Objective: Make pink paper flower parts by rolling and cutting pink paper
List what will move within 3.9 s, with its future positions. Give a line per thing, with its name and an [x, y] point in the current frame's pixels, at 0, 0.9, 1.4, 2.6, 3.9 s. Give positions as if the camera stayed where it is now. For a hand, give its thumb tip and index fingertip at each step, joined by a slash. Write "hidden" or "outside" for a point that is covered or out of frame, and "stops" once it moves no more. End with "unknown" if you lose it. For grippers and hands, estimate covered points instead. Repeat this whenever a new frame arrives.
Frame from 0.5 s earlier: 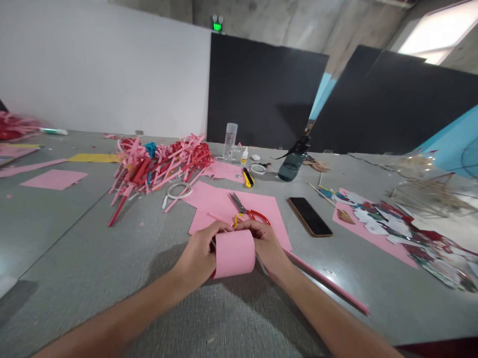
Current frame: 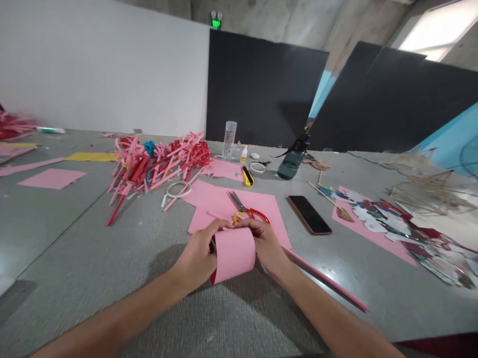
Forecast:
pink paper strip: [234, 254] [233, 252] [229, 246] [233, 241] [229, 230]
left hand: [220, 249]/[234, 230] [225, 243]/[230, 233] [217, 243]/[220, 242] [227, 244]/[231, 233] [226, 227]/[223, 239]
right hand: [235, 237]/[233, 230] [235, 235]/[230, 231] [234, 242]/[237, 237] [241, 242]/[238, 244] [230, 235]/[230, 241]

